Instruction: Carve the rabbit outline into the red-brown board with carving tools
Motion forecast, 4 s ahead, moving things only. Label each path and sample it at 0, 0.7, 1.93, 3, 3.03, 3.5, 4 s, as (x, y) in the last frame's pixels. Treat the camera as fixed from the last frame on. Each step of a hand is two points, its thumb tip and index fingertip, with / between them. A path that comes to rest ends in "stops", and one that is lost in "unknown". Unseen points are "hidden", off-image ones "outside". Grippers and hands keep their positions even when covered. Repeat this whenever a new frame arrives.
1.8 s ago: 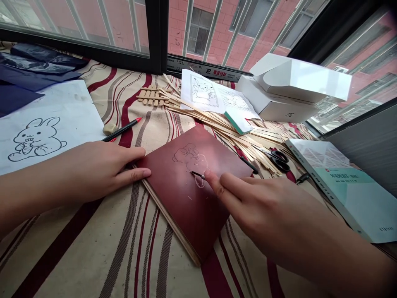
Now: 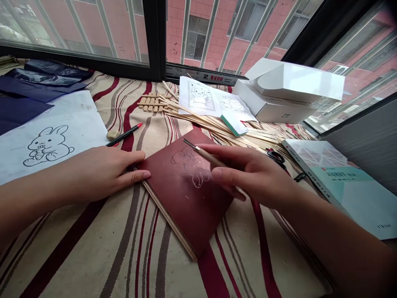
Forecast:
wooden-handled carving tool: (212, 161) (223, 130) (232, 126) (233, 124) (233, 123) (291, 100) (271, 109)
left hand: (150, 171)/(137, 172) (149, 179)/(133, 174) (152, 169)/(131, 173) unknown
right hand: (207, 174)/(190, 163) (221, 137)/(219, 140) (232, 138)/(232, 143) (232, 120)/(238, 136) (233, 121)/(239, 136) (301, 99)/(292, 129) (260, 115)/(255, 144)

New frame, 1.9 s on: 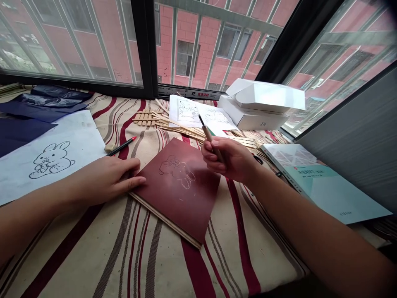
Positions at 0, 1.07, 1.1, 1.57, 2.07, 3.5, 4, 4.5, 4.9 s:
wooden-handled carving tool: (208, 136) (212, 134) (213, 134) (245, 116) (228, 124) hidden hidden hidden (203, 174)
red-brown board: (180, 188) (179, 189) (179, 189) (176, 190) (177, 189) (209, 167) (209, 167) (209, 167) (180, 189)
right hand: (208, 146)/(210, 150) (213, 131)/(216, 143) (213, 131)/(217, 143) (251, 115)/(251, 137) (221, 128)/(223, 149) unknown

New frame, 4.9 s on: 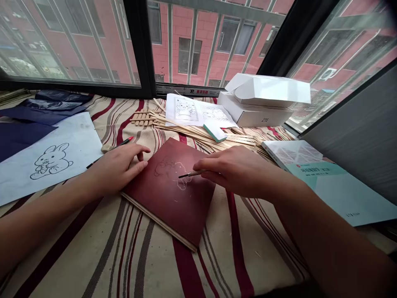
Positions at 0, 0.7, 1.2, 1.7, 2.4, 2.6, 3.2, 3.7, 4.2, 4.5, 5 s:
wooden-handled carving tool: (197, 173) (185, 180) (185, 180) (244, 121) (200, 183) (205, 180) (217, 173) (235, 160) (248, 151) (247, 143) (201, 184)
red-brown board: (175, 189) (176, 190) (179, 190) (176, 186) (175, 189) (173, 188) (173, 188) (175, 184) (176, 185) (177, 189) (178, 198)
white and green block: (215, 132) (215, 132) (215, 132) (215, 132) (185, 173) (185, 174) (195, 167) (212, 148) (218, 147) stops
left hand: (148, 160)/(149, 154) (145, 167)/(147, 169) (145, 167)/(148, 167) (144, 166)/(145, 166) (141, 164)/(139, 167) (139, 164)/(139, 166) (143, 164)/(140, 169) (148, 170)/(150, 155) (151, 175)/(154, 158) (151, 176)/(153, 163) (150, 194)/(143, 190)
right hand: (201, 172)/(199, 173) (207, 178)/(190, 177) (205, 178)/(191, 178) (241, 131)/(238, 131) (204, 174)/(192, 164) (209, 175)/(195, 164) (212, 172)/(202, 161) (223, 153)/(217, 144) (239, 158)/(240, 150) (237, 153)/(231, 149) (208, 185)/(195, 183)

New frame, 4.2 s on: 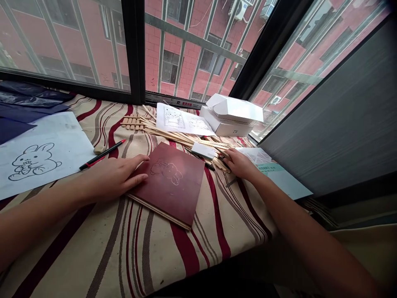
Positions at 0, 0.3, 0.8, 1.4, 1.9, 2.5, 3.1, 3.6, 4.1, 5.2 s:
wooden-handled carving tool: (225, 155) (224, 148) (191, 179) (189, 182) (185, 184) (184, 184) (183, 185) (196, 178) (193, 172) (175, 155)
red-brown board: (169, 183) (171, 186) (174, 191) (176, 193) (177, 193) (175, 193) (176, 195) (174, 194) (175, 193) (175, 197)
left hand: (147, 174)/(146, 160) (148, 175)/(146, 164) (150, 189)/(141, 187) (151, 194)/(154, 159) (147, 196)/(154, 162) (139, 201)/(152, 163) (140, 199)/(152, 162) (140, 198)/(152, 162) (138, 202)/(152, 162) (146, 193)/(153, 160)
right hand: (218, 160)/(219, 155) (217, 155)/(213, 153) (197, 180)/(186, 180) (197, 181)/(188, 179) (204, 176)/(186, 179) (200, 182)/(193, 184) (201, 191)/(187, 182) (203, 176)/(186, 173) (198, 176)/(186, 174) (169, 128)/(161, 144)

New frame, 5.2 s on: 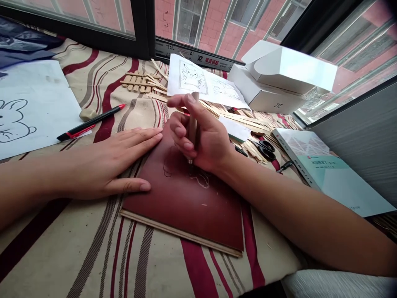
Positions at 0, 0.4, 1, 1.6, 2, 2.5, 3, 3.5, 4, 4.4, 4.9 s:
wooden-handled carving tool: (193, 128) (189, 125) (193, 139) (203, 131) (204, 132) (206, 130) (211, 135) (215, 139) (219, 143) (222, 141) (219, 138)
red-brown board: (186, 189) (186, 190) (186, 191) (189, 191) (189, 191) (188, 192) (186, 185) (186, 179) stops
left hand: (147, 182)/(159, 135) (149, 185)/(162, 138) (148, 185)/(161, 137) (128, 223)/(152, 145) (129, 220)/(153, 144) (130, 219)/(153, 145) (141, 213)/(155, 141) (144, 212)/(155, 141) (143, 209)/(157, 141) (145, 213)/(155, 141) (148, 215)/(155, 141)
right hand: (186, 74)/(170, 106) (177, 96)/(185, 116) (163, 69)/(199, 132) (173, 86)/(207, 140) (186, 72)/(207, 133) (177, 86)/(201, 141) (197, 70)/(210, 133) (202, 84)/(209, 135) (216, 84)/(213, 139) (221, 81)/(216, 136) (212, 76)/(207, 140)

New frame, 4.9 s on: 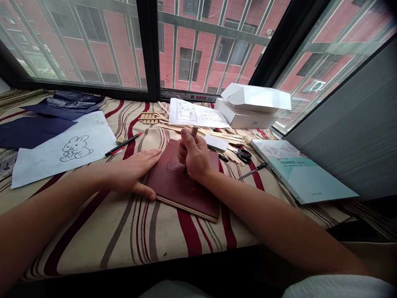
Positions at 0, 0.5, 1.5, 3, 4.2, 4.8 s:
wooden-handled carving tool: (191, 145) (166, 151) (197, 143) (217, 148) (193, 172) (188, 170)
right hand: (181, 122)/(189, 147) (146, 146)/(168, 163) (180, 126)/(196, 146) (207, 148)/(208, 150) (203, 173)/(192, 175) (202, 170)/(198, 178)

